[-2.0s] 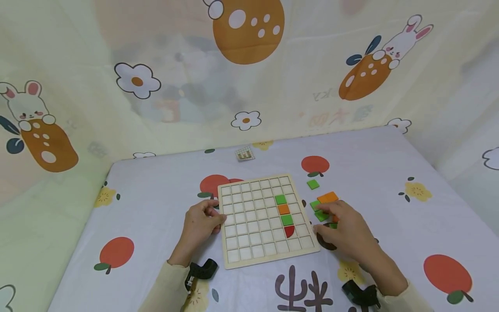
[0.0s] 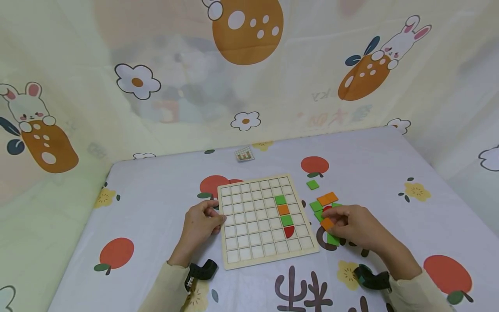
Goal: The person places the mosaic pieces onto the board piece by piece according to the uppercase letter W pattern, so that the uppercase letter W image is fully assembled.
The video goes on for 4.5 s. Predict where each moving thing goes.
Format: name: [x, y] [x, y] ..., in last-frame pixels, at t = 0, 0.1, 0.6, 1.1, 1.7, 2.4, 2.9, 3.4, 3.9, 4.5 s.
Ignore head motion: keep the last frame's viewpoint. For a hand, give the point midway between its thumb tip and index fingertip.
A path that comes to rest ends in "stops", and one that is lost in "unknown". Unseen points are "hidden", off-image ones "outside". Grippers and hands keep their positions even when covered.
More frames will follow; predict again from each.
orange square tile: [327, 224] [327, 224] [316, 222] [289, 216] [273, 212] [262, 212] stops
right hand: [330, 222] [331, 223] [321, 222] [296, 216] [280, 213] [270, 212] stops

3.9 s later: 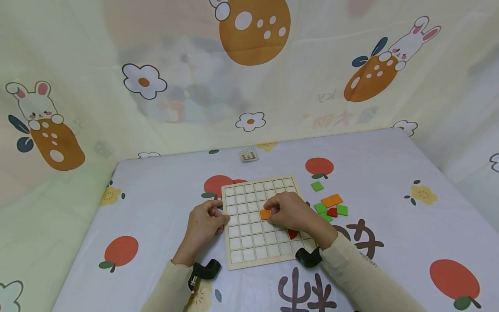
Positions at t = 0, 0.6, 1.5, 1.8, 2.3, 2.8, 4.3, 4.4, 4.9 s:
green square tile: [342, 211] [342, 211] [342, 211] [342, 209] [343, 210] [346, 216] [317, 219] [311, 219] [286, 220]
right hand: [274, 214] [275, 212] [335, 204] [344, 207] [346, 209] [347, 214] [324, 220] [318, 220] [294, 220]

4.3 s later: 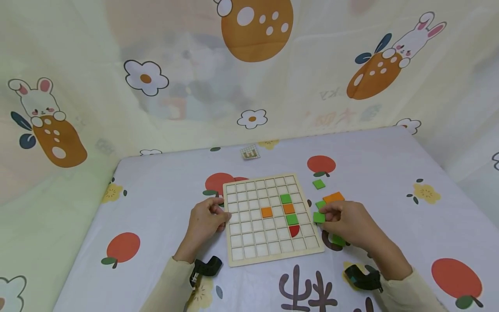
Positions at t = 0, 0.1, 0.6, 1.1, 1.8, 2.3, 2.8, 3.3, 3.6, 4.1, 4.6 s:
green square tile: [319, 218] [313, 218] [287, 218] [275, 220] [270, 222] stops
right hand: [326, 218] [320, 218] [295, 218] [285, 220] [281, 221] [281, 221] [280, 221] [280, 222] [279, 222] [284, 217] [317, 218]

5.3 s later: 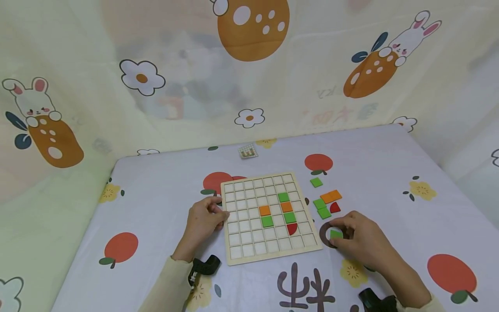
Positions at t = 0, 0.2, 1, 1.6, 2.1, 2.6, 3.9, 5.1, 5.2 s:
green square tile: [336, 235] [338, 232] [336, 234] [331, 241] [328, 242] [326, 241] [286, 227] [282, 230] [282, 230]
right hand: [335, 231] [336, 230] [335, 232] [333, 239] [331, 239] [331, 240] [294, 227] [289, 229] [290, 229]

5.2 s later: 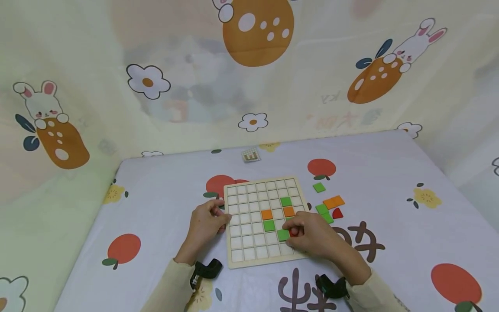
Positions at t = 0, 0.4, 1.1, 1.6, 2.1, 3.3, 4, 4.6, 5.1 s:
orange square tile: [338, 201] [338, 201] [338, 201] [338, 201] [338, 200] [344, 203] [350, 211] [319, 216] [285, 230]
right hand: [291, 234] [292, 234] [291, 233] [301, 218] [340, 197] [345, 200] [354, 213] [324, 218] [292, 231]

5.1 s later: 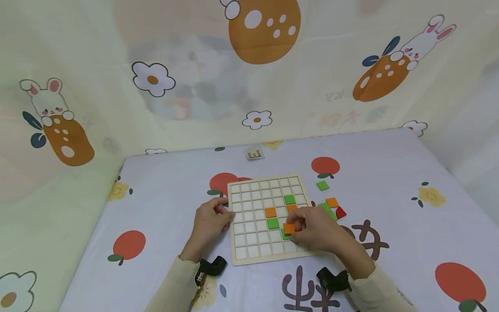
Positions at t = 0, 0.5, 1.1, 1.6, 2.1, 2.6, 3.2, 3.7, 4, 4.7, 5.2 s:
orange square tile: [289, 228] [279, 232] [276, 234] stops
right hand: [296, 229] [287, 232] [284, 233] [284, 233] [284, 234] [283, 233] [288, 224] [316, 208] [326, 194] [326, 186] [325, 192]

